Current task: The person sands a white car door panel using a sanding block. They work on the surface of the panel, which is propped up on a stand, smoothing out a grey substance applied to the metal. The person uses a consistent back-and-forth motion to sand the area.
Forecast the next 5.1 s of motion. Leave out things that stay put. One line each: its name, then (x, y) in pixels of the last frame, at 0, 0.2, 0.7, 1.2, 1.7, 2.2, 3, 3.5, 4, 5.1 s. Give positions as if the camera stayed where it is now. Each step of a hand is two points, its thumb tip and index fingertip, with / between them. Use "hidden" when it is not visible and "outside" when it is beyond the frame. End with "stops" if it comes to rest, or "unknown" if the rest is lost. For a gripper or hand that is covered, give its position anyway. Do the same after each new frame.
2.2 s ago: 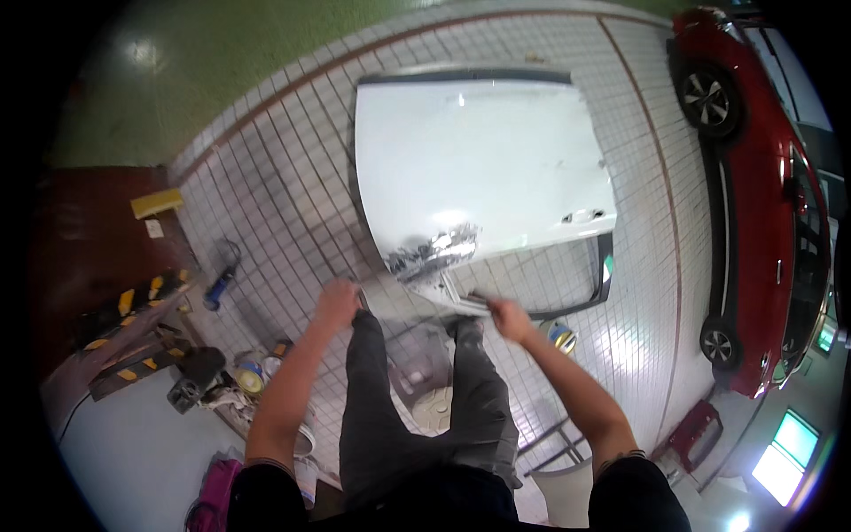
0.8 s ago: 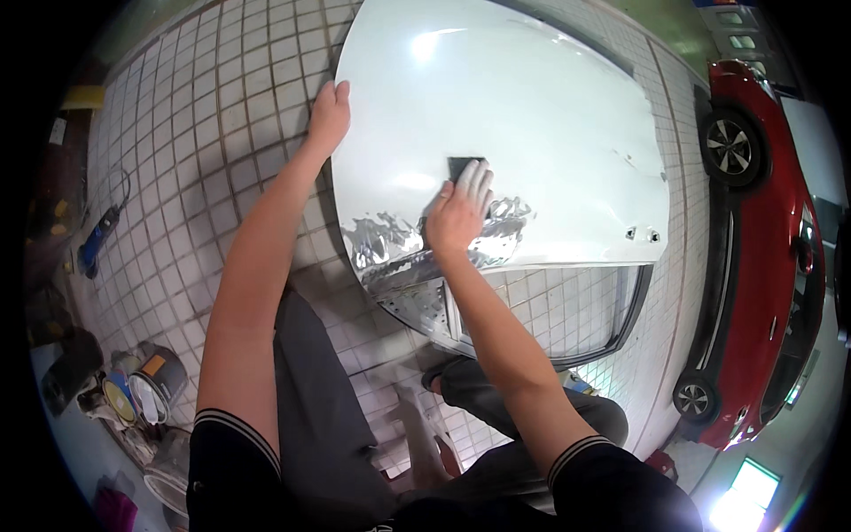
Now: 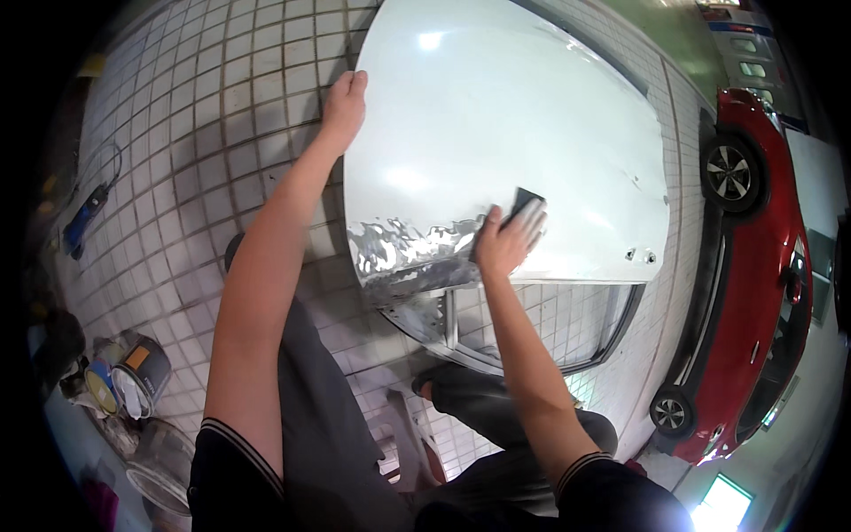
black sanding block: (520, 213) (418, 199) (429, 227) (381, 229) (359, 252) (364, 204) (457, 208) (352, 209) (532, 222) (490, 183)
right hand: (493, 206)/(540, 201) (378, 216)/(431, 181) (404, 263)/(421, 209) (355, 266)/(371, 210) (352, 274)/(350, 233) (340, 236)/(372, 183) (437, 249)/(450, 195) (352, 264)/(334, 201) (507, 261)/(523, 207) (448, 203)/(499, 167)

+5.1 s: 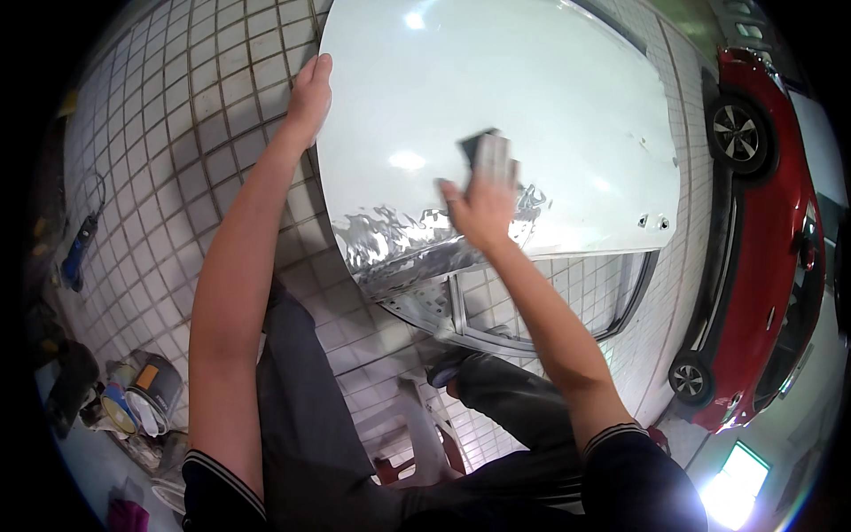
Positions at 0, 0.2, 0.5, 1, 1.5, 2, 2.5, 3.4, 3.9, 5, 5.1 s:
black sanding block: (484, 154) (362, 163) (451, 159) (484, 163) (383, 189) (450, 201) (378, 195) (387, 195) (504, 151) (508, 164) (428, 184)
left hand: (326, 54)/(330, 55) (324, 54)/(327, 55) (312, 55)/(321, 57) (321, 55)/(331, 56) (389, 123)/(399, 107) (409, 218)/(447, 217) (375, 233)/(390, 179) (386, 235)/(399, 173) (492, 179)/(516, 137) (492, 196)/(519, 150) (416, 223)/(441, 166)
right hand: (439, 180)/(492, 136) (314, 215)/(348, 140) (421, 199)/(443, 148) (431, 196)/(485, 144) (379, 229)/(366, 182) (561, 175)/(582, 142) (568, 184)/(576, 161) (583, 172)/(580, 169) (583, 170)/(578, 167) (583, 171)/(587, 159) (583, 168)/(587, 158)

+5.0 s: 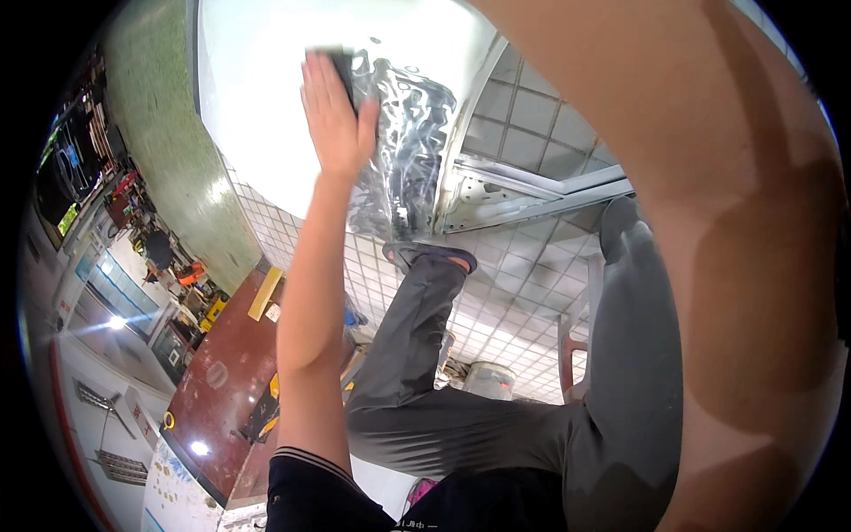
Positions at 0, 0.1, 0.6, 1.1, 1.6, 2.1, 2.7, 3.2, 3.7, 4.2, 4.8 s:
black sanding block: (334, 80) (342, 165) (312, 129) (293, 69) (335, 177) (343, 87) (290, 170) (323, 119) (318, 142) (342, 87) (352, 73)
left hand: (375, 95)/(322, 58) (382, 178)/(331, 147) (353, 136)/(300, 108) (333, 76)/(282, 54) (360, 169)/(318, 175) (388, 105)/(332, 71) (300, 158)/(276, 170) (366, 124)/(314, 100) (342, 133)/(301, 142) (386, 102)/(330, 72) (404, 77)/(338, 52)

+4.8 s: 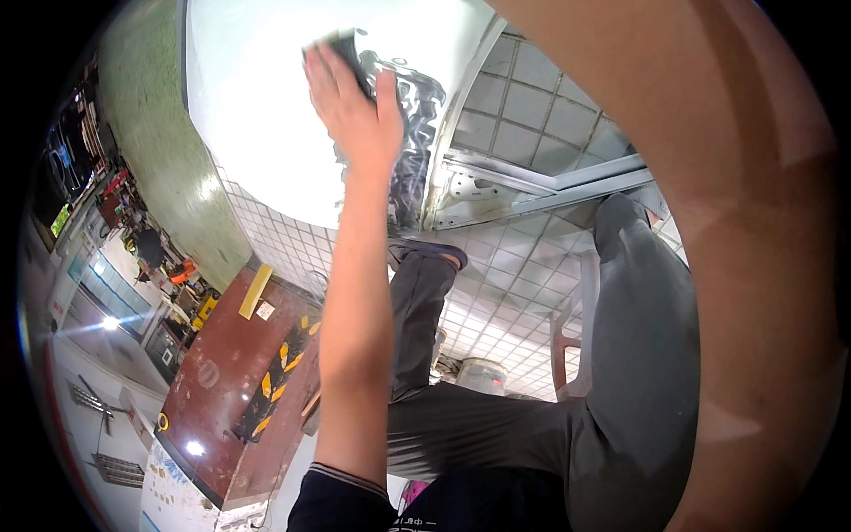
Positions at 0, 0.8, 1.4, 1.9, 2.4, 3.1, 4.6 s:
black sanding block: (339, 66) (294, 210) (333, 70) (352, 215) (291, 200) (335, 13) (382, 54)
left hand: (394, 70)/(326, 45) (307, 193)/(276, 194) (370, 81)/(318, 55) (364, 206)/(336, 217) (302, 188)/(280, 201) (386, 3)/outside (413, 65)/(370, 21)

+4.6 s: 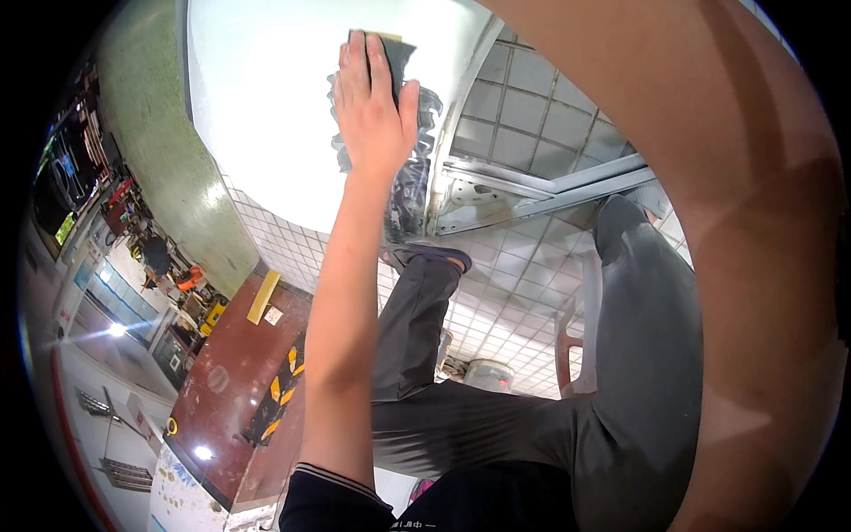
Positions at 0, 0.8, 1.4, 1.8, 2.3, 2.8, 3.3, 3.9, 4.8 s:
black sanding block: (380, 66) (281, 201) (335, 60) (296, 209) (360, 37) (358, 212) (327, 30) (352, 76) (357, 15)
left hand: (410, 76)/(367, 35) (292, 191)/(267, 192) (362, 70)/(317, 44) (305, 201)/(281, 207) (406, 43)/(342, 15) (390, 211)/(347, 196) (391, 21)/outside (279, 123)/(256, 107) (283, 158)/(262, 153)
right hand: outside outside outside outside outside outside outside (320, 5)/outside (369, 75)/(322, 19)

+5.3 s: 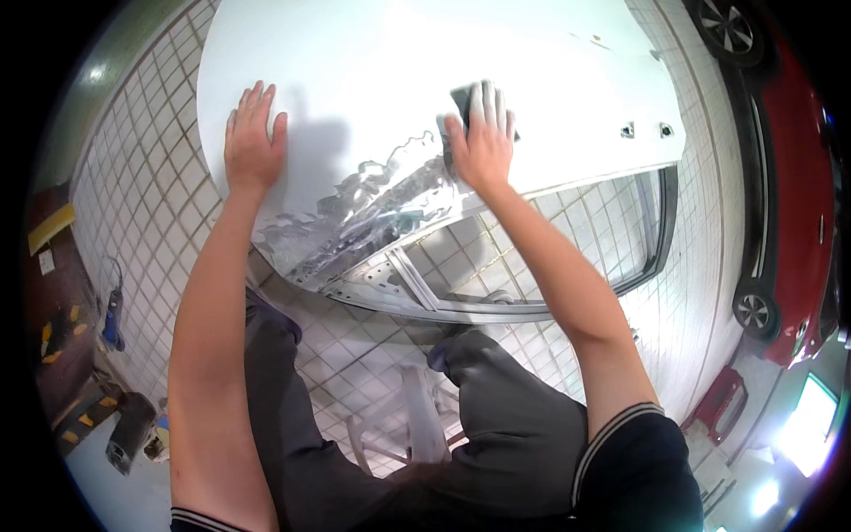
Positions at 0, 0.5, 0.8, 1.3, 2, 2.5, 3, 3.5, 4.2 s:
black sanding block: (481, 113) (482, 124) (466, 199) (477, 119) (464, 137) (482, 116) (506, 116) (511, 135) (500, 142)
right hand: (443, 129)/(483, 93) (446, 140)/(484, 103) (433, 221)/(460, 172) (442, 142)/(481, 100) (430, 169)/(466, 123) (443, 139)/(482, 101) (470, 130)/(513, 99) (473, 153)/(511, 118) (458, 168)/(500, 124)

